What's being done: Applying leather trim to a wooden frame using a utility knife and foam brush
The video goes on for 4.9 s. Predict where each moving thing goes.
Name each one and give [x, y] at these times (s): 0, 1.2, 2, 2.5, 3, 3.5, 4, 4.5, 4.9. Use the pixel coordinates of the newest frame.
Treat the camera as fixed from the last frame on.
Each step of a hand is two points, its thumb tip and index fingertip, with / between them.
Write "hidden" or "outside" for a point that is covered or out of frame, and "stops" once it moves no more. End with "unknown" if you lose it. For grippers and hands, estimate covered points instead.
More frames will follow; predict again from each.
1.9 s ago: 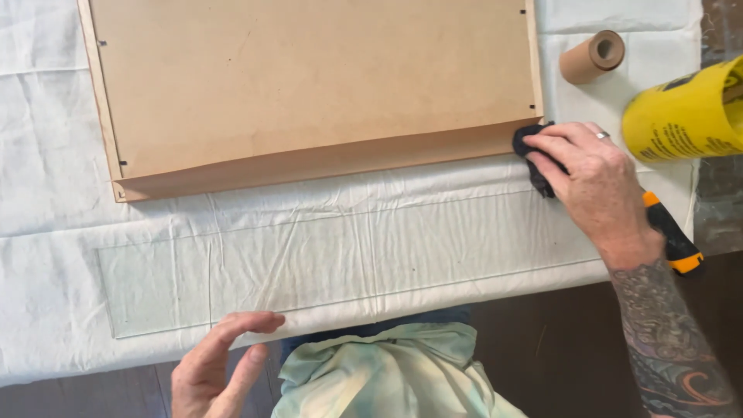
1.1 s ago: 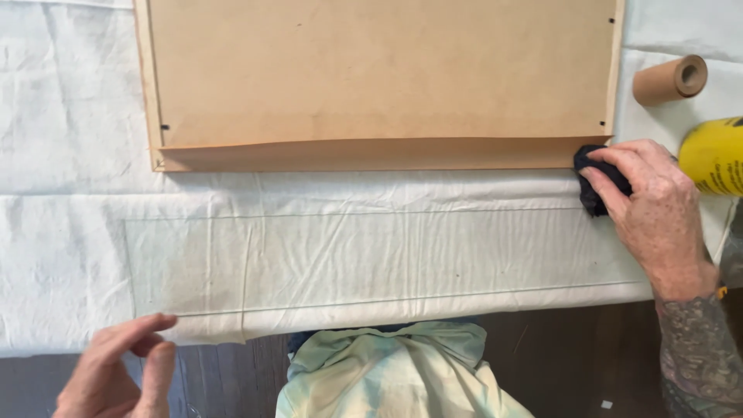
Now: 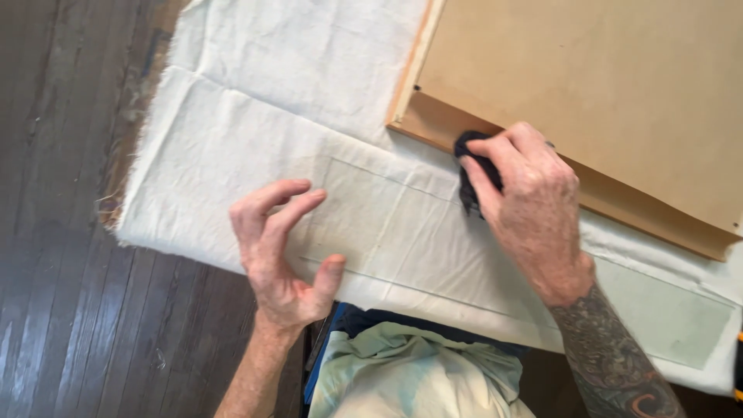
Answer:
black cloth: [475, 168] [406, 140] [677, 253] [715, 272] [511, 184] [426, 128] [719, 251] [623, 179] [424, 81]
left hand: [339, 256]/[319, 196] [371, 237]/[335, 181] [382, 237]/[337, 180] [367, 225]/[348, 183] [361, 224]/[330, 171] [365, 217]/[337, 169] [362, 223]/[334, 180] [369, 227]/[345, 182] [363, 232]/[337, 174]
right hand: [465, 157]/[475, 149] [393, 133]/[425, 120] [671, 250]/[682, 237] [705, 262]/[716, 251] [502, 177]/[516, 164] [438, 148]/[432, 115] [721, 273]/[718, 237] [612, 221]/[610, 181] [417, 142]/[406, 96]

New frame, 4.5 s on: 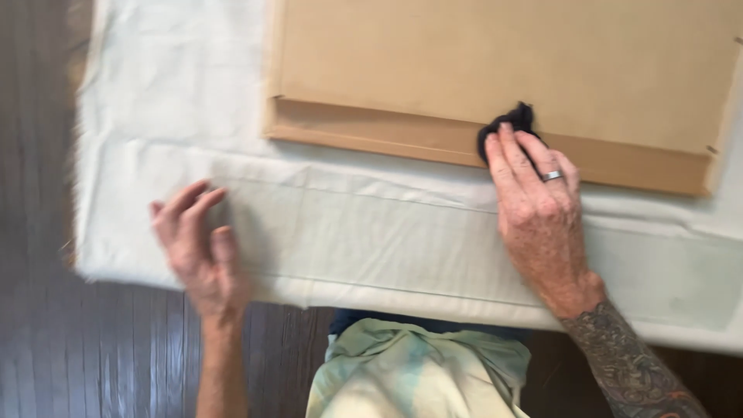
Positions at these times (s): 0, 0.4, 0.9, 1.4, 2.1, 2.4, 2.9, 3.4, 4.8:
black cloth: [506, 130] [265, 90] [581, 162] outside [346, 118] [204, 116] [207, 112] [220, 112] outside
left hand: [221, 229]/[223, 192] [219, 234]/[211, 188] [224, 233]/[221, 193] [237, 232]/[235, 191] [199, 248]/[200, 193] [192, 244]/[185, 192] [186, 247]/[180, 196] [193, 243]/[185, 194] [153, 271]/[169, 225]
right hand: [512, 176]/[489, 135] [300, 142]/[266, 104] [561, 192]/[547, 146] [688, 230]/[692, 188] [394, 160]/[358, 136] [272, 144]/[250, 122] [296, 128]/[261, 120] [278, 118]/[238, 82] [701, 224]/[715, 199]

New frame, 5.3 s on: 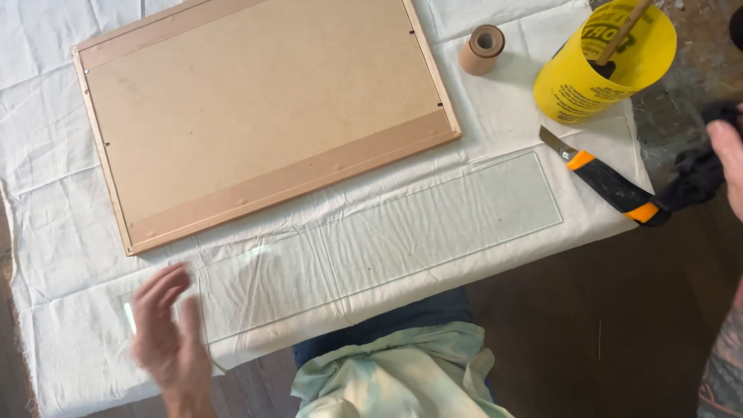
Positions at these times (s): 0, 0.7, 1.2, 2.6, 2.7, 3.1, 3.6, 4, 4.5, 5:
black cloth: [539, 135] [660, 128] [660, 128] [660, 128] [660, 128] [660, 128] [660, 128] [660, 128] [660, 128] hidden
wooden picture frame: [267, 110] [264, 111] [255, 83] outside outside [153, 11] [234, 46] [232, 137] stops
roll of brown tape: [481, 49] [481, 49] [481, 49] [481, 49] [481, 49] [481, 49] [481, 49] [481, 49] [478, 38] [351, 228]
left hand: [193, 295]/[182, 274] [443, 135]/[438, 132] [354, 210]/[368, 193] outside outside [53, 64]/[55, 71] [168, 99]/[155, 108] [174, 94]/[150, 110] [479, 67]/[468, 27] [329, 240]/[350, 227]

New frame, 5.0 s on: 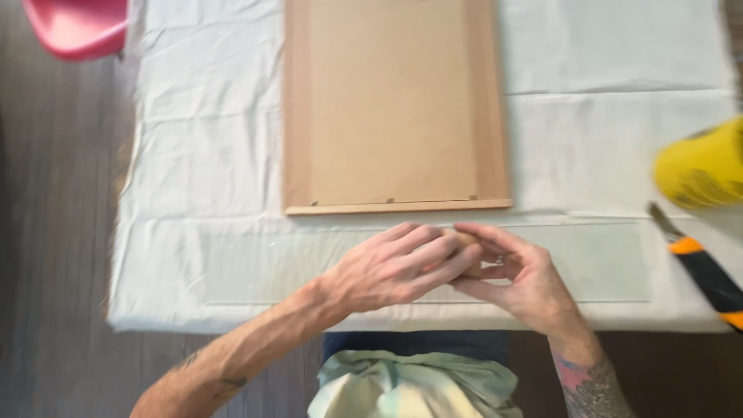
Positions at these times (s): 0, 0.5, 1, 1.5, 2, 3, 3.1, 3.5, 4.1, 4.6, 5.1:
roll of brown tape: [464, 252] [329, 216] [326, 191] [333, 192] [338, 190] [337, 191] [337, 191] [335, 190] [396, 186] [543, 186] [543, 188]
strip of brown tape: hidden [296, 222] [294, 196] [297, 196] [301, 195] [298, 195] [298, 195] [300, 195] [329, 194] [401, 195] [407, 195]
left hand: [448, 258]/[472, 252] [282, 235]/[279, 228] [275, 210]/[277, 199] [273, 206]/[271, 203] [275, 205]/[273, 199] [273, 207]/[274, 199] [272, 207]/[273, 200] [275, 208]/[275, 206] [275, 210]/[280, 204] [284, 213]/[285, 211] [283, 209]/[285, 211]
right hand: [454, 292]/[457, 230] [335, 250]/[330, 198] [326, 217]/[327, 174] [331, 217]/[337, 175] [337, 215]/[342, 172] [336, 216]/[340, 174] [336, 216]/[341, 174] [336, 216]/[339, 173] [406, 213]/[396, 160] [546, 208]/[539, 163] [546, 207]/[539, 165]

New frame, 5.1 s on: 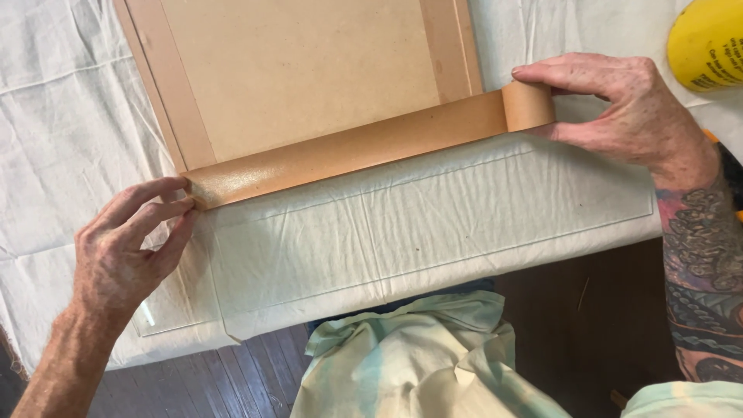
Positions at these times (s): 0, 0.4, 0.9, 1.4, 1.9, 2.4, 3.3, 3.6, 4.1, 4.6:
roll of brown tape: [528, 106] [506, 114] [491, 119] [572, 141] [626, 144] [668, 116] hidden hidden outside outside
strip of brown tape: [348, 152] [339, 154] [341, 152] [384, 141] [488, 117] [514, 190] [589, 153] [595, 188] [619, 188] [596, 194]
left hand: [188, 205]/[190, 207] [189, 207]/[189, 206] [195, 210]/[204, 195] [274, 109]/[285, 80] [475, 133]/[464, 100] [535, 188]/[532, 165] [598, 101]/[599, 76] [608, 117]/[618, 115] [602, 125]/[624, 126] [593, 132]/[603, 131]
right hand: [532, 131]/[522, 73] [533, 136]/[502, 81] [524, 134]/[483, 79] [520, 138]/[495, 78] [524, 133]/[525, 79] [603, 63]/[574, 53] [613, 100]/[620, 83] [611, 119]/[625, 100] [661, 135]/[664, 125] [613, 143]/[622, 125]

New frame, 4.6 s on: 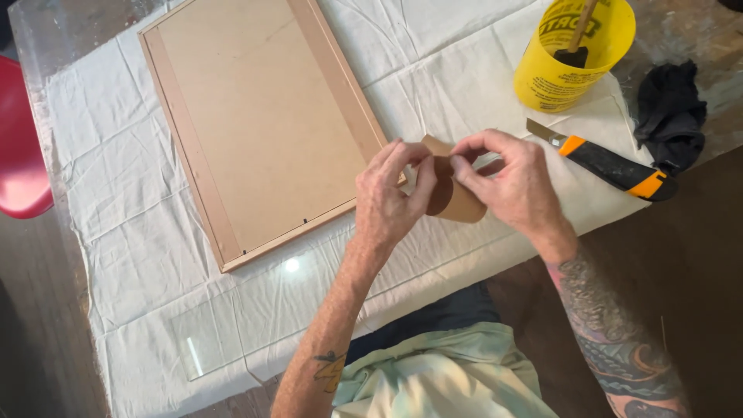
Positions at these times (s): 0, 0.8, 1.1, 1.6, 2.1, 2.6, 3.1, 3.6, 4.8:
black and orange utility knife: [604, 164] [604, 164] [604, 164] [594, 158] [544, 178] [503, 161] [518, 151] [509, 154] [571, 153]
strip of brown tape: [453, 195] [443, 194] [443, 206] [444, 188] [439, 199] [450, 196] [442, 194] [445, 197] [423, 165]
left hand: [430, 158]/[430, 156] [389, 155]/[388, 149] [437, 178]/[438, 170] [428, 194]/[414, 150] [423, 199]/[412, 154] [436, 184]/[428, 154] [429, 177]/[422, 152] [435, 182]/[422, 141] [407, 202]/[422, 167]
right hand: [449, 161]/[451, 150] [453, 165]/[457, 165] [456, 171]/[454, 170] [584, 176]/[597, 141] [539, 185]/[528, 166] [499, 171]/[485, 148] [510, 165]/[500, 140] [503, 168]/[491, 143] [557, 169]/[567, 134]

